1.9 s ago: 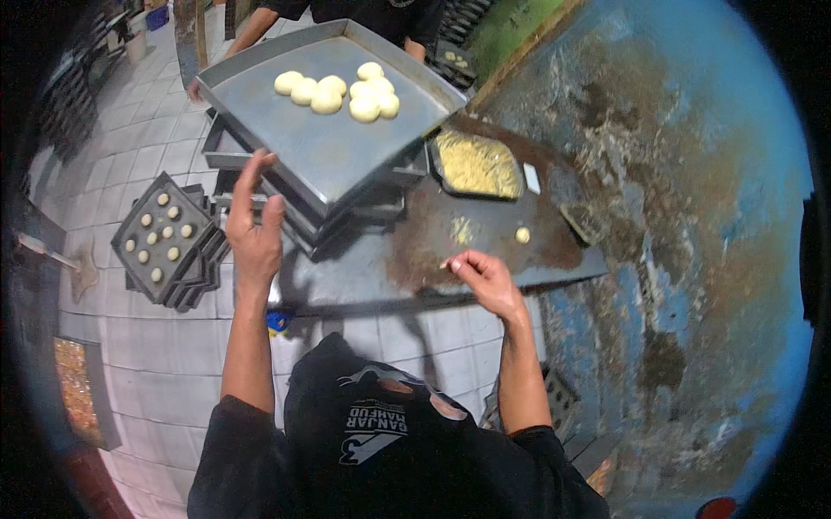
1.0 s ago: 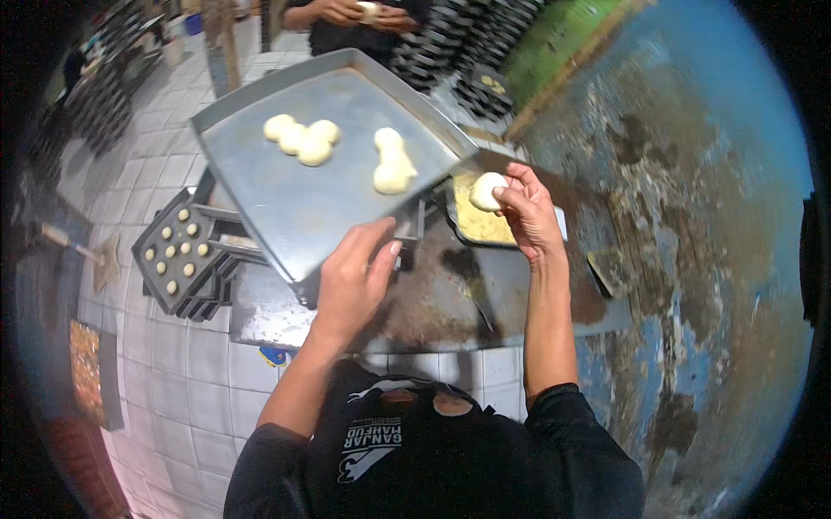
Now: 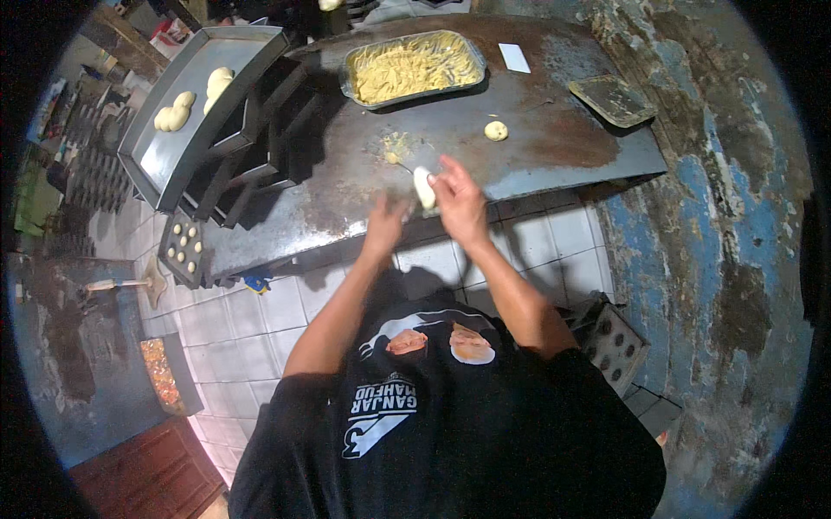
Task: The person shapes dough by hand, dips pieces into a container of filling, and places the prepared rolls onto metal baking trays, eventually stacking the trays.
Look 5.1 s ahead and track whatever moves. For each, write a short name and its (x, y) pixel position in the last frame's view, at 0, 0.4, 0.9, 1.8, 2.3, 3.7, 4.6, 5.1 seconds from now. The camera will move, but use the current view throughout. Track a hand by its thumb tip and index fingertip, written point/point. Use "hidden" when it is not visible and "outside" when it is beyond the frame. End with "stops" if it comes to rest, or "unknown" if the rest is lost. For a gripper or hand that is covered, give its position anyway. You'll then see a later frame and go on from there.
pale dough ball: (423, 187) (370, 190) (331, 123) (351, 123) (411, 128) (293, 156) (171, 182) (168, 165)
small metal spoon: (403, 165) (397, 169) (405, 100) (400, 136) (404, 142) stops
left hand: (405, 198)/(398, 186) (385, 200)/(382, 181) (353, 138)/(343, 121) (361, 129)/(351, 127) (436, 134)/(421, 127) (264, 159)/(281, 134) (167, 301)/(161, 296) (212, 97)/(209, 88)
right hand: (429, 180)/(437, 164) (408, 179)/(413, 178) (402, 106)/(404, 108) (404, 145)/(398, 135) (442, 126)/(434, 101) (293, 171)/(292, 162) (180, 184)/(166, 181) (234, 70)/(241, 68)

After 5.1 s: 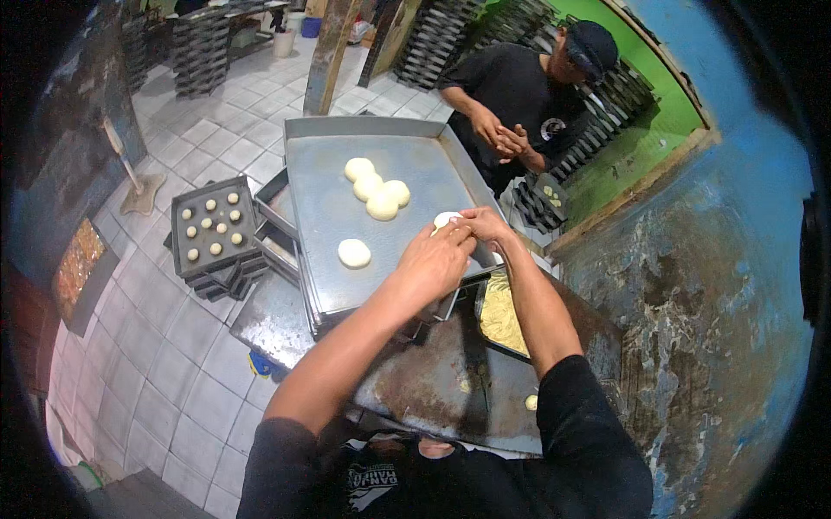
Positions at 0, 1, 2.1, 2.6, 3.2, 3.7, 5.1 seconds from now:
pale dough ball: (448, 221) (524, 418) (471, 346) (491, 336) (504, 399) (525, 439) hidden
small metal spoon: (487, 385) (487, 385) (510, 349) (492, 354) (488, 376) (484, 394) (484, 394)
left hand: (456, 265)/(458, 250) (486, 409)/(478, 406) (473, 354)/(465, 332) (495, 341)/(483, 325) (506, 410)/(501, 386) (531, 437)/(526, 418) (415, 314)/(410, 280)
right hand: (451, 223)/(450, 222) (517, 416)/(517, 405) (508, 354)/(508, 356) (493, 369)/(493, 357) (510, 405)/(514, 386) (526, 435)/(524, 426) (446, 229)/(439, 211)

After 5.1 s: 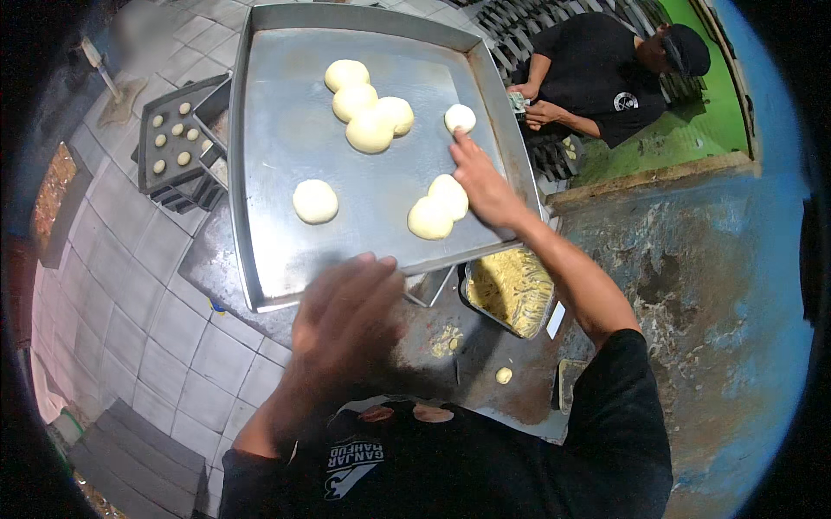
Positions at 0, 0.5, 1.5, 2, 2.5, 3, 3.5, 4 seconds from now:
pale dough ball: (448, 196) (451, 199) (465, 421) (428, 374) (448, 306) (469, 294) (462, 361) (493, 409)
small metal spoon: (456, 363) (456, 363) (456, 363) (447, 350) (492, 309) (475, 313) (459, 368) (459, 368)
left hand: (392, 316)/(391, 274) (470, 287)/(456, 231) (442, 395)/(437, 392) (435, 393)/(436, 364) (456, 322)/(456, 292) (476, 302)/(468, 281) (462, 376)/(471, 349) (508, 423)/(503, 410)
right hand: (458, 172)/(452, 145) (455, 198)/(452, 179) (469, 417)/(469, 406) (444, 359)/(447, 357) (487, 315)/(489, 316) (475, 332)/(478, 320) (477, 363)/(485, 346) (500, 418)/(521, 401)

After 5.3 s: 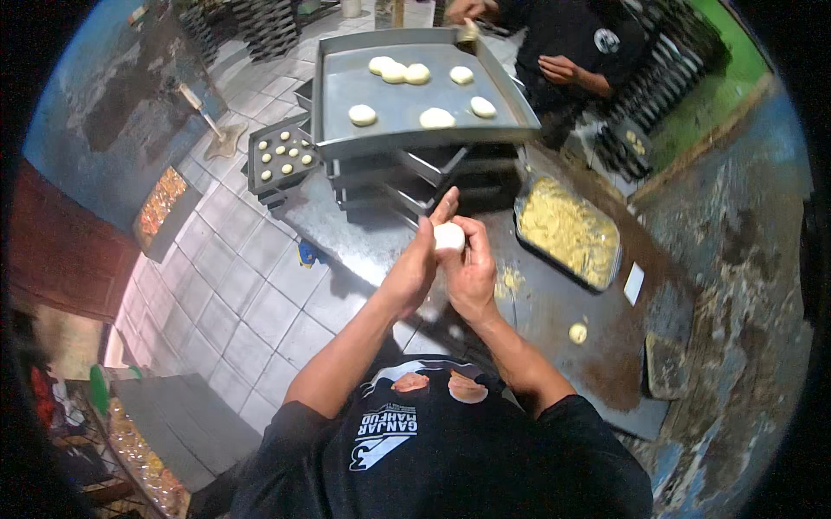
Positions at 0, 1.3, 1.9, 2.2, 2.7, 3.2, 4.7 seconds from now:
pale dough ball: (448, 237) (356, 83) stops
pale dough ball: (417, 74) (432, 81) (542, 318) (523, 359) (485, 300) (505, 239) (535, 348)
small metal spoon: (513, 298) (513, 298) (513, 298) (513, 298) (506, 291) (552, 253) hidden
left hand: (431, 220)/(456, 201) (331, 141)/(337, 127) (537, 289)/(535, 308) (500, 344)/(499, 329) (493, 314)/(493, 278) (509, 250)/(506, 226) (549, 349)/(550, 333)
right hand: (429, 255)/(443, 224) (440, 84)/(447, 83) (528, 323)/(532, 310) (525, 352)/(528, 342) (503, 309)/(506, 304) (542, 264)/(544, 264) (538, 352)/(547, 337)

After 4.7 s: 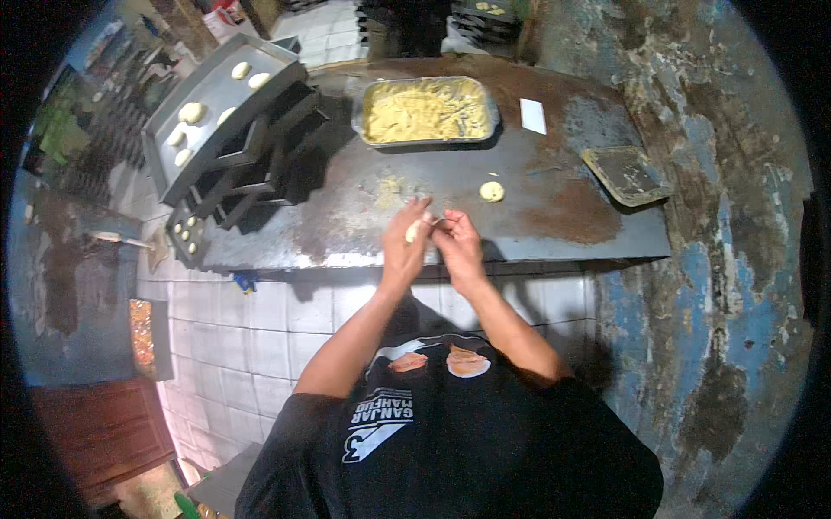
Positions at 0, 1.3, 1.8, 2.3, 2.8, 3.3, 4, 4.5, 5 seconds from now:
pale dough ball: (417, 228) (194, 148) (203, 121) (211, 101) stops
pale dough ball: (226, 115) (226, 115) (226, 115) (232, 116) (303, 159) (408, 217) (369, 233) (340, 169) (349, 151)
small metal spoon: hidden (376, 204) (376, 204) (376, 204) hidden hidden (408, 202) (413, 150) (393, 148)
left hand: (429, 221)/(426, 206) (176, 173)/(175, 158) (161, 213)/(153, 199) (179, 189)/(177, 177) (293, 161)/(313, 157) (388, 190)/(407, 208) (383, 245)/(375, 221) (354, 174)/(341, 158) (362, 155)/(348, 146)
right hand: (430, 231)/(436, 212) (200, 133)/(204, 135) (218, 107)/(218, 95) (245, 110)/(248, 105) (317, 178)/(322, 161) (416, 222)/(417, 211) (409, 210)/(411, 207) (409, 155)/(413, 156) (397, 146)/(400, 153)

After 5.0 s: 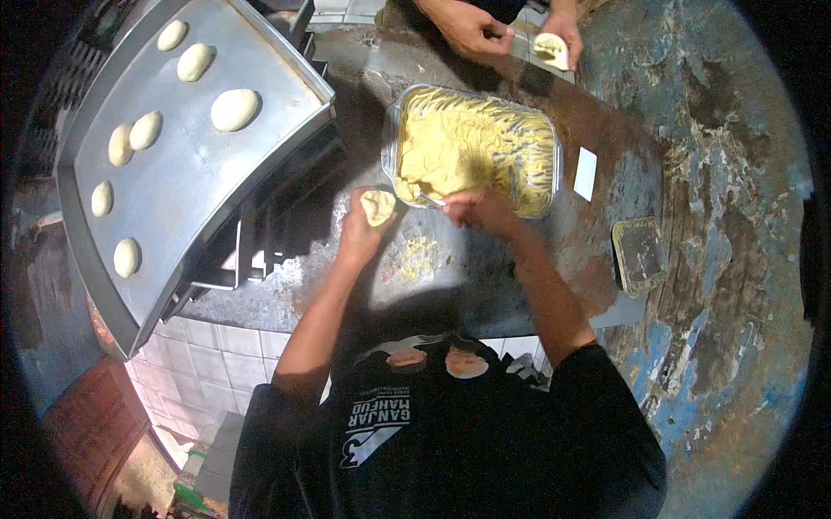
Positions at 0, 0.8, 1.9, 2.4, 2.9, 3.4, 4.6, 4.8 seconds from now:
pale dough ball: (378, 206) (418, 331) (383, 434) (295, 433) (75, 148) (89, 155) stops
pale dough ball: (121, 144) (121, 144) (121, 144) (121, 144) (121, 144) (121, 144) (401, 390) (368, 369)
small metal spoon: (434, 201) hidden hidden hidden hidden hidden (425, 328) (425, 328)
left hand: (394, 212)/(374, 189) (435, 327)/(417, 299) (402, 430)/(374, 400) (263, 454)/(265, 386) (130, 369)/(118, 348) (123, 359)/(115, 344) (361, 363)/(355, 338) (380, 365)/(379, 345)
right hand: (445, 211)/(443, 216) (434, 341)/(422, 327) (411, 434)/(402, 398) (292, 433)/(284, 400) (75, 149)/(75, 115) (70, 124)/(95, 114) (406, 388)/(412, 374) (371, 385)/(371, 378)

